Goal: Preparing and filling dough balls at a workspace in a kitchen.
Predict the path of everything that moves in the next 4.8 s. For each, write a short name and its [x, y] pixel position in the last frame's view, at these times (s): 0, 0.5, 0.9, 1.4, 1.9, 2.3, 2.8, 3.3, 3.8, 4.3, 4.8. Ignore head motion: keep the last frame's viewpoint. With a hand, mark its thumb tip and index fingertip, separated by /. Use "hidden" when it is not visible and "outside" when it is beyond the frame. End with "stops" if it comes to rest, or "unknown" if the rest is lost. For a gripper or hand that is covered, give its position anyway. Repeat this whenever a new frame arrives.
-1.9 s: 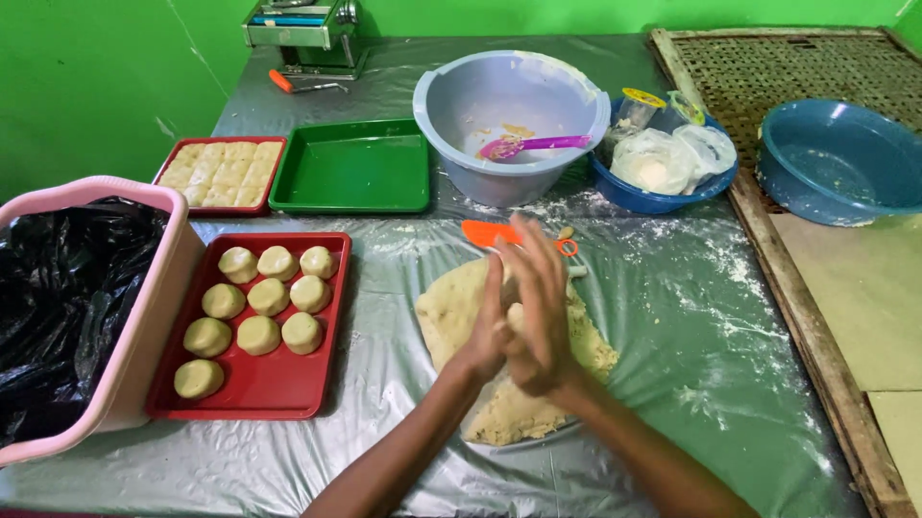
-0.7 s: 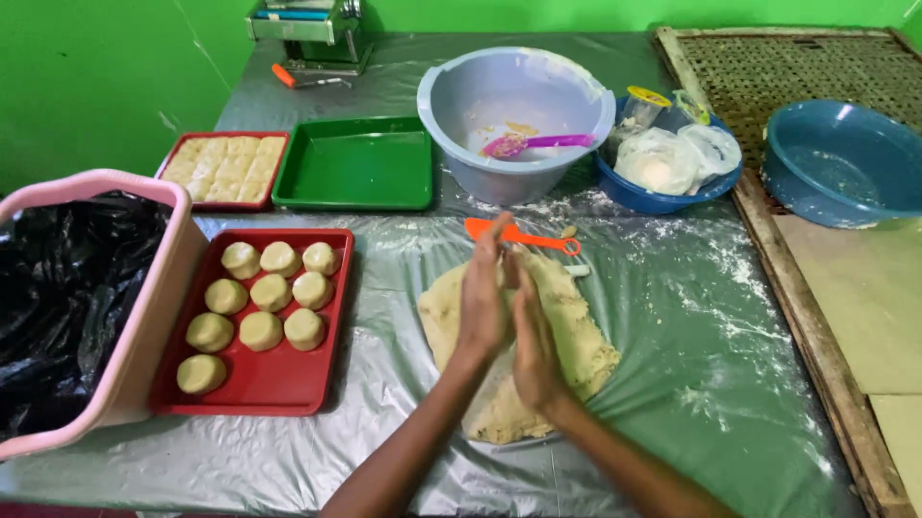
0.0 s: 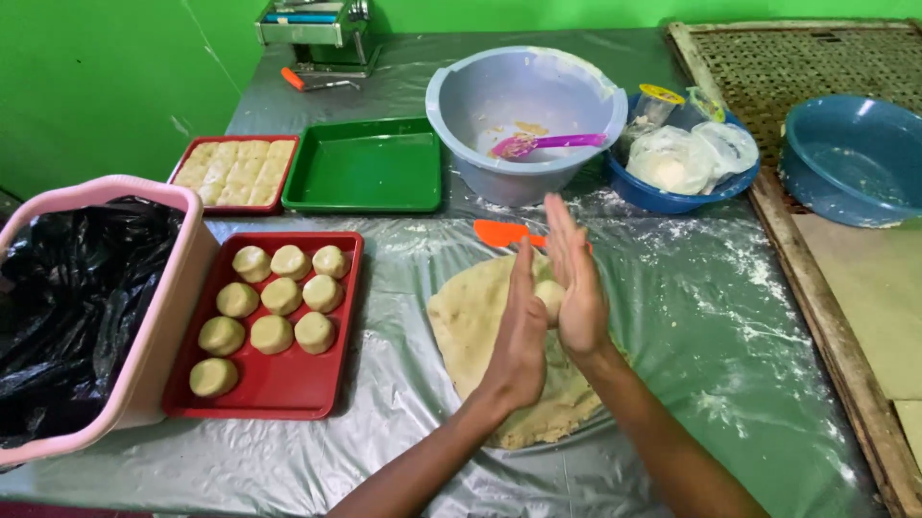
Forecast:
round dough ball: [549, 301] [540, 300] [552, 304] [523, 299] [507, 297] [525, 307] [506, 304] [523, 320] [551, 319] [545, 319] [524, 317]
left hand: [528, 288]/[524, 238] [477, 223]/[492, 186] [538, 259]/[542, 223] [503, 245]/[523, 220] [493, 259]/[501, 230] [503, 253]/[518, 229] [497, 257]/[502, 232] [500, 271]/[508, 238] [529, 289]/[534, 253] [524, 275]/[535, 244] [491, 250]/[514, 217]
right hand: [555, 261]/[535, 204] [557, 260]/[532, 230] [578, 241]/[561, 209] [548, 263]/[531, 226] [525, 293]/[509, 261] [533, 283]/[518, 252] [517, 280]/[510, 251] [535, 287]/[525, 257] [550, 292]/[538, 243] [548, 289]/[530, 250] [529, 295]/[517, 256]

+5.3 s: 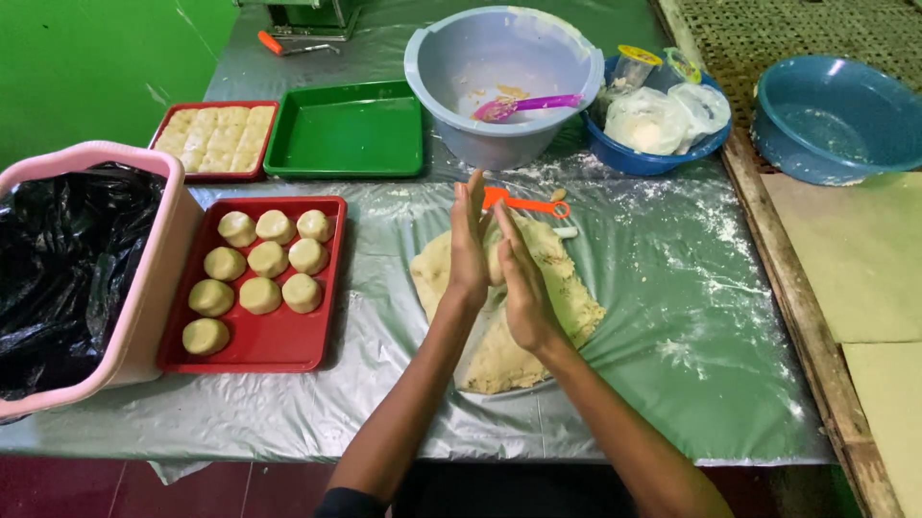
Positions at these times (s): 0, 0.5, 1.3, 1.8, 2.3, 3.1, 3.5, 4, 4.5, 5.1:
round dough ball: [496, 263] [502, 258] [507, 236] [522, 248] [513, 256] [529, 254] stops
left hand: [464, 195]/[483, 165] [472, 191]/[489, 160] [505, 215]/[504, 211] [528, 250]/[497, 201] [520, 257]/[492, 205] [536, 258]/[495, 210] [535, 262]/[496, 209] [534, 272]/[491, 207] [535, 275]/[494, 209] [525, 264]/[482, 213]
right hand: [508, 236]/[500, 199] [520, 218]/[503, 181] [497, 262]/[500, 216] [492, 254]/[496, 239] [484, 273]/[484, 243] [497, 257]/[506, 245] [493, 263]/[498, 246] stops

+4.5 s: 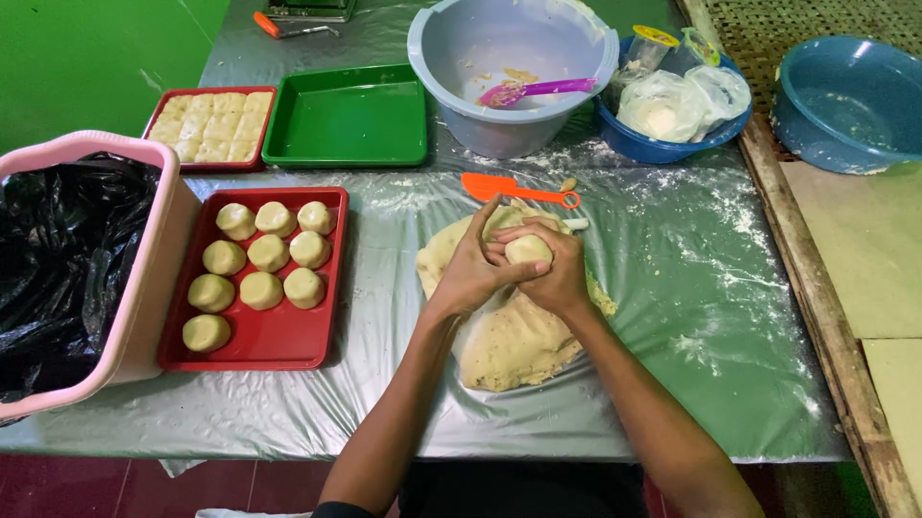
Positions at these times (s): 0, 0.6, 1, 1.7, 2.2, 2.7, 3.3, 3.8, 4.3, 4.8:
round dough ball: [529, 253] [525, 247] [516, 253] [517, 255] [521, 254] [521, 252] [505, 248] [513, 248] [522, 249] [518, 254]
left hand: [536, 268]/[495, 200] [526, 258]/[482, 204] [522, 254]/[487, 202] [527, 260]/[487, 199] [527, 257]/[487, 200] [529, 262]/[494, 204] [516, 250]/[485, 209] [522, 256]/[489, 206] stops
right hand: [492, 252]/[501, 240] [489, 253]/[496, 240] [482, 266]/[482, 225] [478, 269]/[482, 230] [485, 266]/[490, 236] [487, 267]/[490, 236] [489, 272]/[480, 231] [493, 277]/[494, 233] [494, 284]/[492, 236] [498, 290]/[499, 236]

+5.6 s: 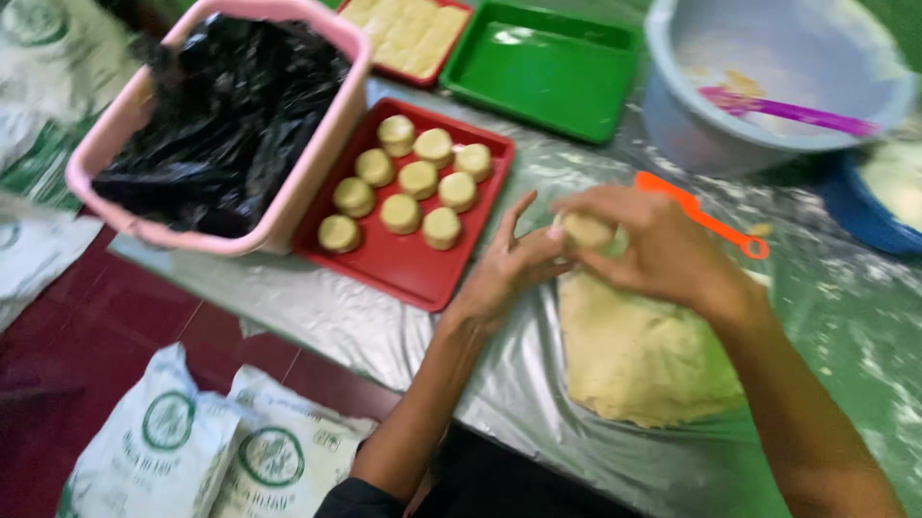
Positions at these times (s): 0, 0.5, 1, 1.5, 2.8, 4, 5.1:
round dough ball: [586, 229] [397, 220] [370, 248] [361, 257] stops
small piece of dough: hidden hidden hidden hidden [749, 251] [773, 273] [810, 274]
left hand: [556, 240]/[534, 192] [532, 361]/[564, 319] [523, 358]/[539, 296] [523, 327]/[535, 283] [718, 248]/[744, 217] [705, 252]/[713, 228] [708, 255]/[715, 224]
right hand: [573, 254]/[559, 205] [392, 241]/[360, 212] [360, 236]/[338, 234] [419, 217]/[396, 188] [712, 265]/[740, 241] [743, 276]/[768, 252] [771, 284]/[789, 262]

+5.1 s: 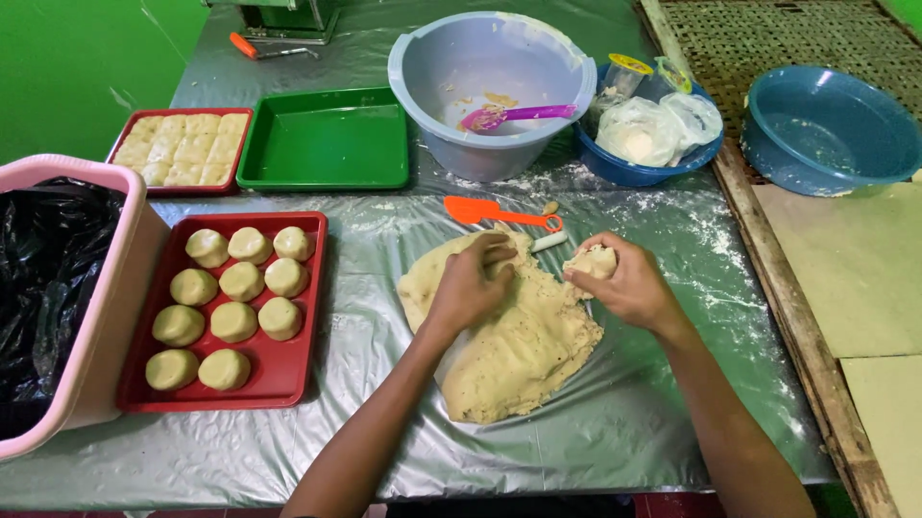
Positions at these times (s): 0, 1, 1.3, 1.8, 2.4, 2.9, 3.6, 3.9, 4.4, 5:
small piece of dough: [592, 265] [483, 263] [477, 279] [497, 276] [582, 274] [500, 276] [478, 287] [499, 270] [551, 284] [501, 279]
left hand: [507, 275]/[509, 246] [503, 237]/[506, 239] [491, 233]/[490, 278] [470, 220]/[516, 256] [486, 234]/[537, 266] [518, 244]/[531, 232] [471, 223]/[493, 294] [469, 224]/[524, 250] [519, 254]/[545, 253] [531, 267]/[534, 247]
right hand: [567, 282]/[576, 259] [516, 269]/[518, 204] [526, 265]/[522, 233] [527, 283]/[527, 237] [560, 231]/[547, 276] [516, 262]/[488, 237] [528, 261]/[510, 231] [483, 282]/[480, 254] [572, 222]/[552, 285] [502, 277]/[492, 230]

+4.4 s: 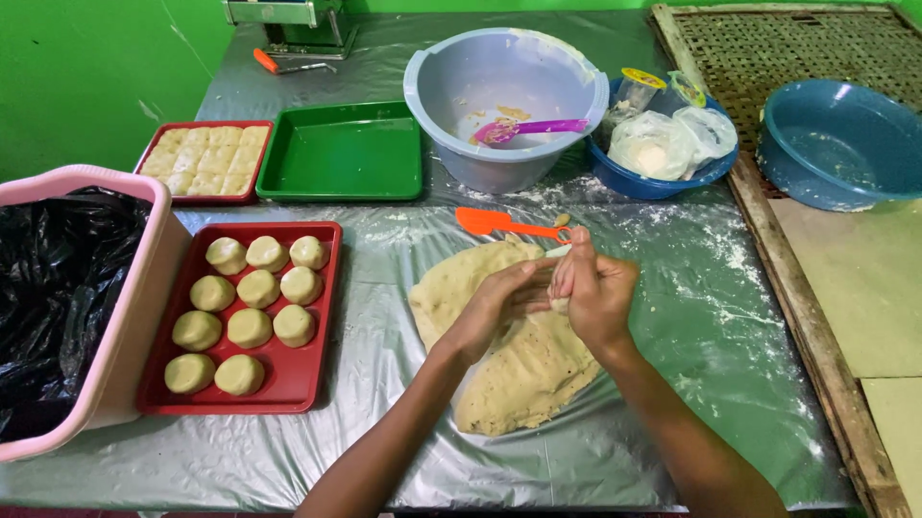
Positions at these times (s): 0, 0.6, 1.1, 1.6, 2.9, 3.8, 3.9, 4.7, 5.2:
small piece of dough: [563, 295] [513, 289] [489, 301] hidden [513, 309] [512, 282] [510, 289] [531, 309] [571, 284]
left hand: [532, 264]/[557, 264] [543, 278]/[546, 258] [505, 247]/[497, 299] [476, 238]/[542, 253] [532, 264]/[526, 291] [534, 278]/[517, 236] [531, 280]/[509, 234] [549, 323]/[544, 303] [551, 303]/[554, 286]
right hand: [584, 233]/[564, 296] [514, 287]/[505, 240] [548, 274]/[531, 237] [516, 273]/[513, 266] [562, 269]/[534, 243] [513, 299]/[512, 247] [499, 317]/[502, 254] [502, 312]/[504, 283] [531, 286]/[551, 275]

